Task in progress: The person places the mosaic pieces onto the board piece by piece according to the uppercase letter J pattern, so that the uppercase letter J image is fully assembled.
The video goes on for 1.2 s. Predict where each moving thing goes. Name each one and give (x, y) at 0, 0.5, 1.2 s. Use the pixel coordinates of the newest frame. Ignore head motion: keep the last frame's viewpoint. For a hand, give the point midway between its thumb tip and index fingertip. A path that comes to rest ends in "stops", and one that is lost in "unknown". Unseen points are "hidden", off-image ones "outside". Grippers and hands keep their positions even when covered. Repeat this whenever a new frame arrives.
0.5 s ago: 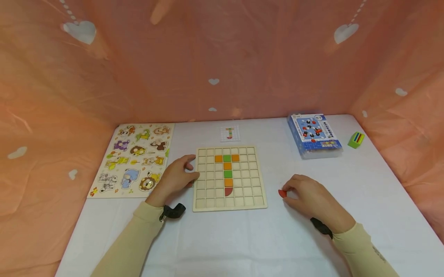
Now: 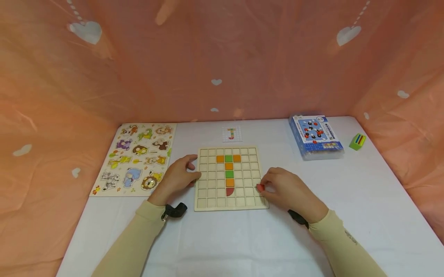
red quarter-circle mosaic piece: (260, 188) (227, 187) (222, 190)
right hand: (259, 190) (226, 191) (220, 193)

